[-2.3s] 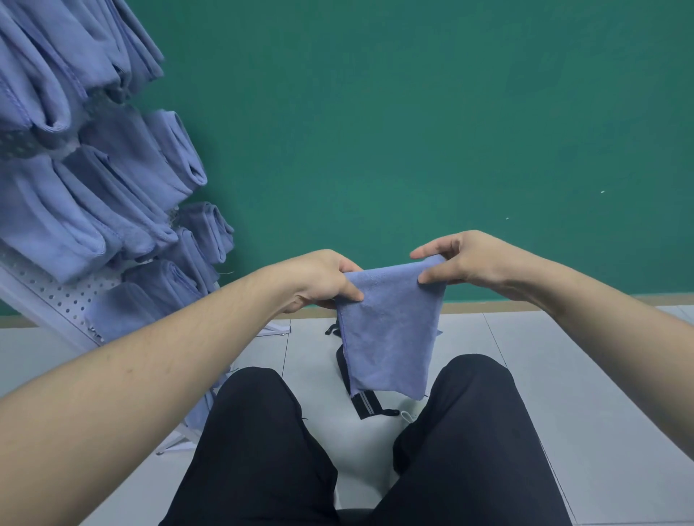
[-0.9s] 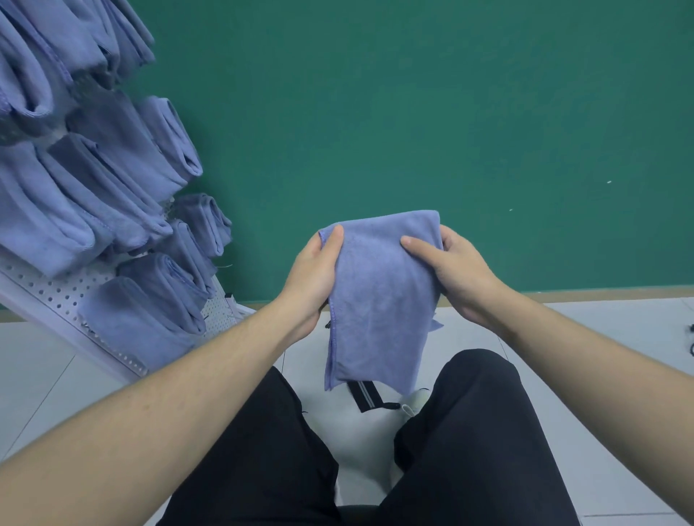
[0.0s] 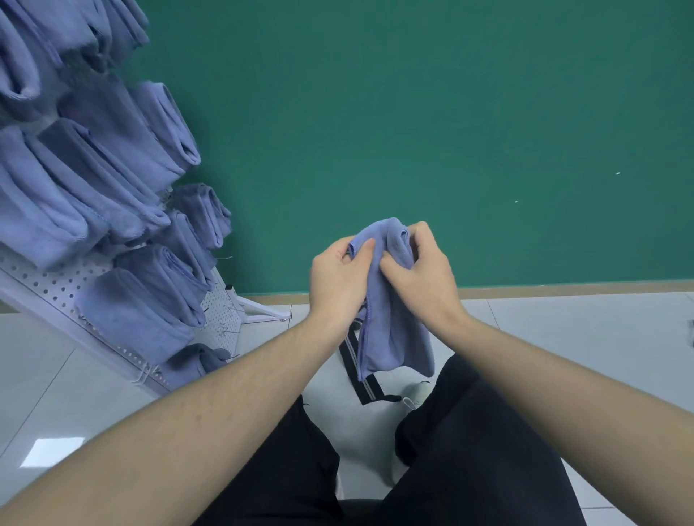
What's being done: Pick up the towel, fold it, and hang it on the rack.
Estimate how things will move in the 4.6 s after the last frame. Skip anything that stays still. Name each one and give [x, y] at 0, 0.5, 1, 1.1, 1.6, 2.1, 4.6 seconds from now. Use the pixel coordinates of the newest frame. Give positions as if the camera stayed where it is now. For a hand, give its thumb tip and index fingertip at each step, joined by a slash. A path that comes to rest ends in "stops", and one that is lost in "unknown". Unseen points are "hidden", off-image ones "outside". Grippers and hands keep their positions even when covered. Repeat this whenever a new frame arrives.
blue microfiber towel: [388, 304] [379, 312] [378, 272] [381, 274] [368, 286] [369, 300] [215, 347]
left hand: [373, 242]/[365, 262] [385, 245]/[383, 252] [364, 218]/[372, 214] [369, 216]/[378, 212] [331, 218]/[348, 219] [299, 265]/[293, 254] [207, 328]/[211, 321]
right hand: [384, 255]/[402, 254] [385, 281]/[363, 256] [383, 281]/[388, 292] [389, 276]/[399, 276] [368, 293]/[378, 280] [375, 291]/[373, 285] [223, 315]/[209, 311]

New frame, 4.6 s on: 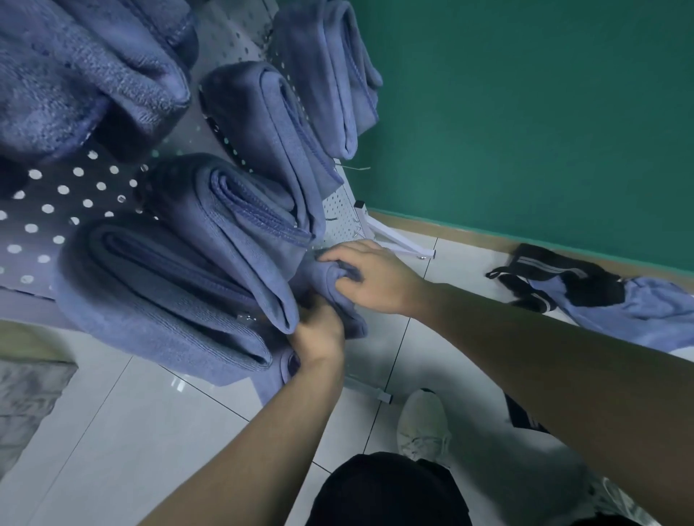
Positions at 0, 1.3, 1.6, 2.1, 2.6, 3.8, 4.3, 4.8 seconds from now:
blue microfiber towel: [642, 312] [642, 312] [642, 312] [644, 324] [613, 318] outside outside outside
left hand: [314, 295]/[321, 288] [527, 302]/[524, 306] [552, 309]/[547, 305] [566, 329]/[563, 324] [606, 303]/[599, 312] unknown
right hand: [339, 279]/[321, 261] [609, 331]/[596, 315] [632, 339]/[626, 332] [608, 353]/[607, 334] [657, 318]/[666, 310] unknown

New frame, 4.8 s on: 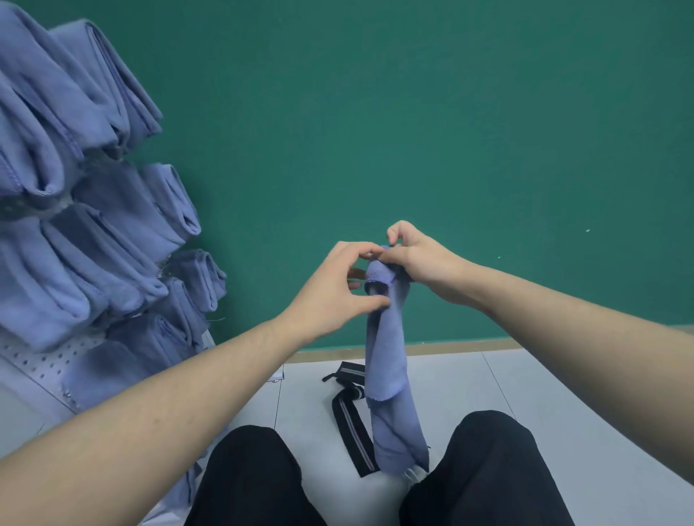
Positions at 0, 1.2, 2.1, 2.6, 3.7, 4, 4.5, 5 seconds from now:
blue microfiber towel: [388, 363] [344, 332] [343, 341] [365, 366] [368, 365] [367, 369] [353, 368] [345, 363]
left hand: [387, 296]/[389, 256] [290, 224]/[286, 231] [267, 250]/[264, 254] [326, 279]/[323, 281] [356, 278]/[354, 284] [356, 277]/[355, 281] [340, 264]/[340, 271] [328, 269]/[326, 279]
right hand: [381, 258]/[390, 243] [405, 293]/[443, 285] [405, 284]/[415, 280] [373, 275]/[393, 292] [371, 271]/[384, 273] [370, 303]/[378, 296] [379, 306]/[404, 322] [389, 275]/[391, 293]

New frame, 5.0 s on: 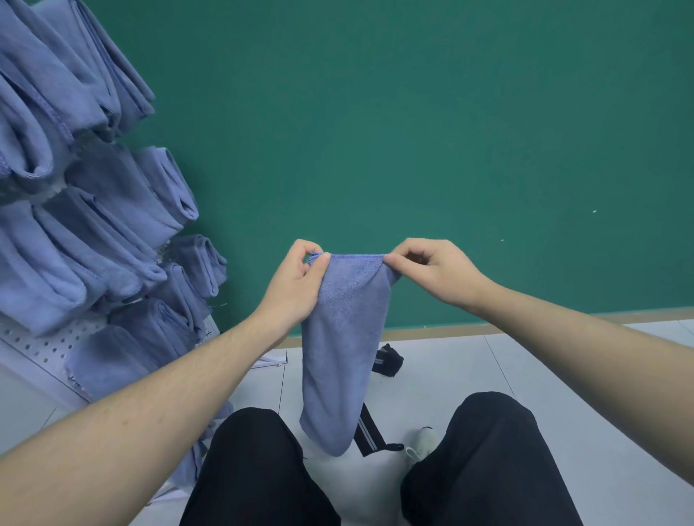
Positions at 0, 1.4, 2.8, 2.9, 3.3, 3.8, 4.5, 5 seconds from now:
blue microfiber towel: [343, 345] [378, 345] [368, 345] [375, 346] [402, 332] [372, 344] [384, 341] [376, 356]
left hand: [326, 252]/[324, 262] [343, 272]/[352, 265] [338, 286]/[341, 281] [341, 282]/[346, 288] [381, 311]/[379, 299] [350, 280]/[355, 280] [352, 301]/[358, 301] [352, 297]/[351, 290]
right hand: [388, 257]/[390, 276] [388, 260]/[370, 283] [391, 285]/[403, 287] [388, 281]/[403, 284] [403, 272]/[408, 280] [397, 285]/[387, 303] [401, 268]/[413, 275] [395, 291]/[391, 290]

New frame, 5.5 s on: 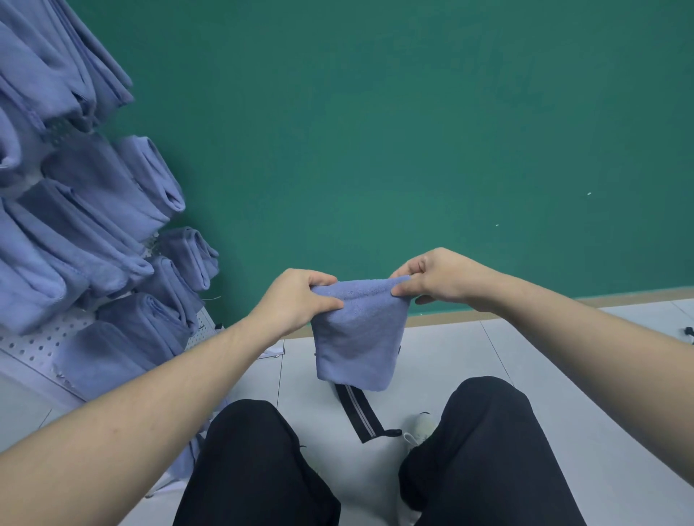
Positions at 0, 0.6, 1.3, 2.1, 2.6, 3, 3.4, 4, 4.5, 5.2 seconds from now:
blue microfiber towel: [360, 331] [372, 314] [363, 326] [365, 335] [368, 325] [356, 319] [352, 311] [348, 312] [336, 329] [324, 323]
left hand: [340, 304]/[336, 281] [345, 285]/[329, 284] [343, 252]/[333, 257] [353, 275]/[338, 283] [353, 271]/[343, 272] [340, 272]/[341, 269] [332, 263]/[337, 258] [303, 245]/[316, 243] [279, 292]/[300, 289] [317, 320]/[306, 284]
right hand: [394, 290]/[389, 288] [397, 253]/[392, 259] [371, 276]/[367, 268] [367, 273]/[390, 270] [353, 264]/[369, 273] [377, 288]/[343, 271] [372, 268]/[362, 249] [349, 306]/[346, 306] [336, 310]/[335, 311] [305, 315]/[307, 318]

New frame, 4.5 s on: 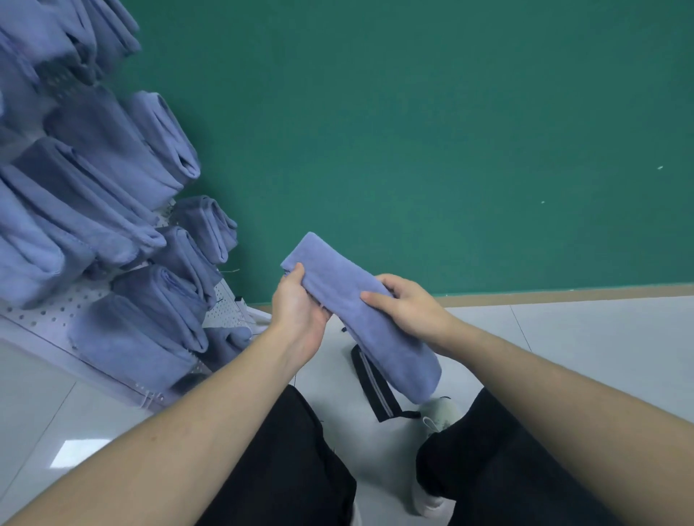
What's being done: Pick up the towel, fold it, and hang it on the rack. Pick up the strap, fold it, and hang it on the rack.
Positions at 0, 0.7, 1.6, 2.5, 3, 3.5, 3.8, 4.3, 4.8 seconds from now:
blue microfiber towel: [361, 314] [355, 316] [246, 318] [224, 333] [238, 336] [233, 337] [230, 310] [228, 328] [228, 328]
left hand: [299, 270]/[323, 267] [339, 301]/[328, 261] [236, 287]/[249, 285] unknown
right hand: [362, 294]/[360, 295] [326, 295]/[329, 298] [264, 295]/[246, 278] [219, 291]/[208, 288] [221, 305]/[216, 296] [222, 316]/[218, 300] [265, 322]/[256, 308] [358, 308]/[351, 306] [388, 331]/[384, 327]

